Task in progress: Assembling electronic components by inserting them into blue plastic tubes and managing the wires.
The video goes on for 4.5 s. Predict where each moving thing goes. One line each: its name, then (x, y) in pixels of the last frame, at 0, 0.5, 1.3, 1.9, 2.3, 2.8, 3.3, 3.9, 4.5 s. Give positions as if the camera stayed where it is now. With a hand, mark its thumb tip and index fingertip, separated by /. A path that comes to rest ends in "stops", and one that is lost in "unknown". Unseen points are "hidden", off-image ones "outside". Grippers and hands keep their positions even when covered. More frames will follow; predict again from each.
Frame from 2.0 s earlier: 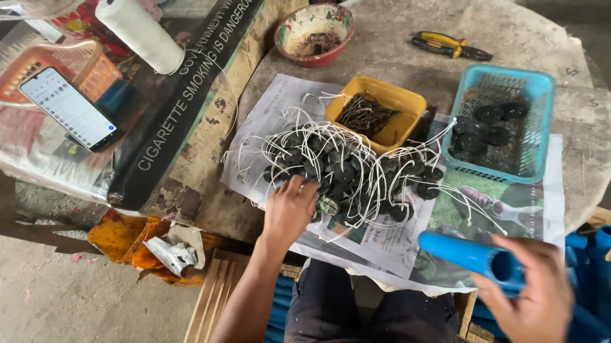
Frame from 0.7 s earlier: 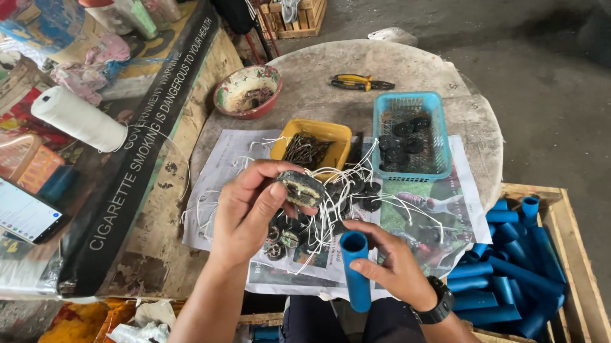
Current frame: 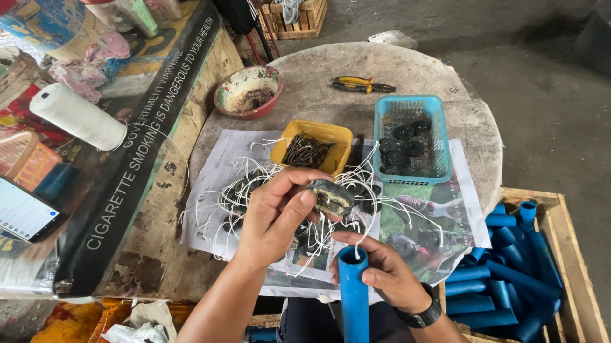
blue plastic tube: (354, 297) (362, 290) (392, 232) (388, 246) (367, 249) (381, 257) (379, 252) (369, 240) (427, 233)
round dark disc with white string: (330, 197) (318, 229) (296, 289) (290, 242) (321, 252) (360, 249) (360, 242) (394, 223) (426, 198)
left hand: (313, 195)/(325, 181) (300, 225)/(315, 211) (282, 266)/(307, 258) (277, 233)/(291, 221) (314, 232)/(330, 229) (353, 233)/(364, 229) (369, 262)/(357, 218) (357, 262)/(344, 210) (388, 289)/(387, 261)
right hand: (365, 274)/(335, 236) (376, 261)/(341, 228) (374, 249)/(381, 212) (370, 264)/(388, 222) (354, 267)/(364, 235) (359, 268)/(375, 227) (361, 263)/(375, 220) (389, 243)/(395, 218) (447, 212)/(415, 200)

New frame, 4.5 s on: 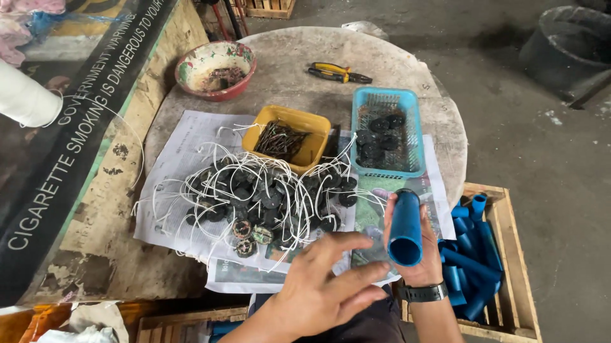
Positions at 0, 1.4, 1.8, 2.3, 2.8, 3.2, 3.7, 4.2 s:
blue plastic tube: (406, 229) (388, 245) (381, 242) (351, 252) (353, 240) (350, 235) (342, 245) (332, 245)
left hand: (385, 294)/(384, 265) (364, 267)/(369, 264) (372, 234)/(372, 230) (358, 224)/(354, 223) (346, 230)/(346, 227) (346, 243)/(349, 239) (331, 252)/(332, 248) (322, 257)/(322, 250)
right hand: (426, 208)/(395, 196) (412, 224)/(387, 219) (370, 252)/(370, 241) (362, 252)/(375, 217) (357, 243)/(361, 219) (354, 248)/(350, 242) (346, 255)/(345, 249) (332, 257)/(334, 248)

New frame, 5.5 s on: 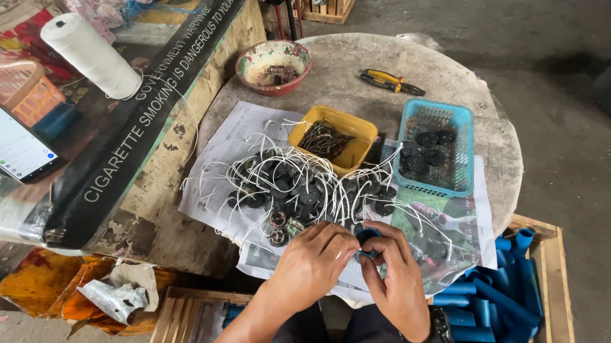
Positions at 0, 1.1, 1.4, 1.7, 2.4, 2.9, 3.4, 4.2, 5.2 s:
blue plastic tube: (368, 243) (363, 239) (366, 237) (370, 235) (378, 239) (383, 247) (389, 257) (388, 248) (388, 248)
left hand: (355, 244)/(352, 246) (345, 239)/(344, 238) (347, 237)/(347, 235) (350, 235)/(351, 232) (364, 236)/(360, 224) (373, 246)/(367, 243) (379, 262)/(373, 258) (377, 255)/(375, 249) (382, 248)/(375, 245)
right hand: (365, 255)/(364, 252) (361, 257)/(359, 242) (364, 255)/(361, 242) (368, 252)/(365, 241) (378, 245)/(376, 242) (377, 255)/(374, 251) (382, 272)/(383, 273) (386, 260)/(383, 260) (391, 259)/(389, 262)

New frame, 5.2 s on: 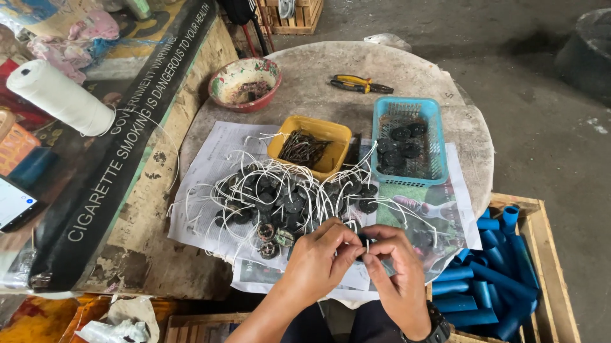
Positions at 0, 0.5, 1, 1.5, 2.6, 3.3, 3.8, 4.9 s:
blue plastic tube: (365, 244) (355, 246) (348, 232) (361, 242) (373, 255) (367, 266) (372, 266) (375, 249)
left hand: (359, 245)/(353, 243) (351, 224)/(335, 230) (361, 250)/(348, 218) (373, 259)/(363, 227) (309, 142)/(305, 141) (303, 153)/(308, 149) (308, 130)/(305, 130) (361, 248)/(361, 244)
right hand: (368, 254)/(368, 257) (368, 256)/(364, 257) (373, 246)/(366, 224) (372, 252)/(363, 248) (380, 256)/(378, 263) (375, 265)/(371, 271) (381, 265)/(377, 266) (393, 225)/(383, 231)

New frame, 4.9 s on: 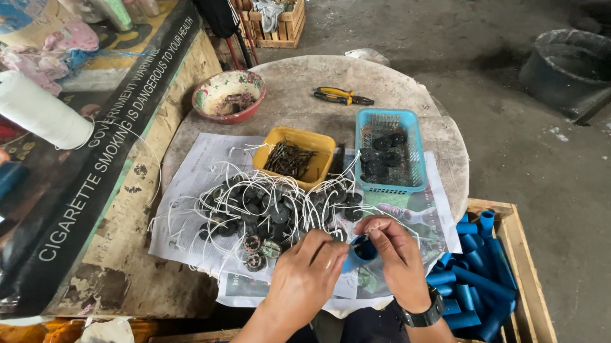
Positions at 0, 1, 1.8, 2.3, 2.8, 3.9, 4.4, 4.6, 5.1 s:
blue plastic tube: (358, 252) (360, 251) (350, 257) (357, 259) (354, 257) (346, 257) (349, 254) (350, 250) (359, 247)
small thin brown stick: hidden (353, 246) (344, 256) (344, 257) (343, 256) (347, 263) (348, 257) hidden hidden
left hand: (344, 252)/(344, 249) (353, 248)/(345, 251) (333, 253)/(328, 277) (329, 254)/(325, 279) (328, 263)/(328, 289) (334, 269)/(322, 290) (341, 250)/(325, 273) (347, 246)/(337, 262) (350, 234)/(346, 249)
right hand: (374, 229)/(365, 235) (373, 233)/(365, 238) (361, 239)/(355, 245) (350, 273)/(354, 239) (344, 270)/(347, 239) (363, 253)/(357, 249) (359, 254)/(354, 252) (365, 252)/(359, 250) (361, 250)/(362, 245)

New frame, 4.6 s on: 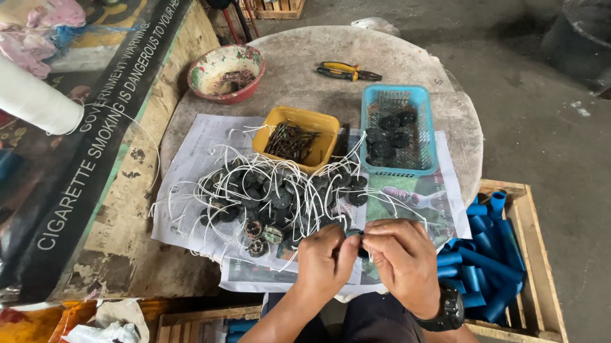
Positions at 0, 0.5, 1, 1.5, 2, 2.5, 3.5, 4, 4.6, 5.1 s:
blue plastic tube: (355, 240) (365, 237) (376, 240) (370, 243) (369, 251) (367, 251) (366, 252) (366, 252) (399, 300) (392, 300)
round dark disc with white string: hidden hidden hidden hidden hidden hidden (308, 273) (327, 269) (348, 302) (332, 294)
small thin brown stick: hidden hidden hidden (374, 244) (375, 259) (374, 260) hidden hidden hidden hidden
left hand: (352, 236)/(341, 252) (355, 223)/(350, 238) (361, 223)/(348, 248) (354, 225)/(343, 250) (358, 244)/(350, 266) (352, 247)/(348, 266) (342, 279)/(329, 240) (340, 291)/(330, 248) (361, 321)/(356, 268) (338, 308)/(334, 267)
right hand: (371, 243)/(365, 241) (367, 241)/(368, 236) (387, 238)/(380, 238) (378, 256)/(378, 223) (368, 277)/(370, 243) (363, 277)/(368, 242) (419, 242)/(420, 224) (413, 243)/(408, 234) (352, 312)/(357, 272) (338, 306)/(342, 273)

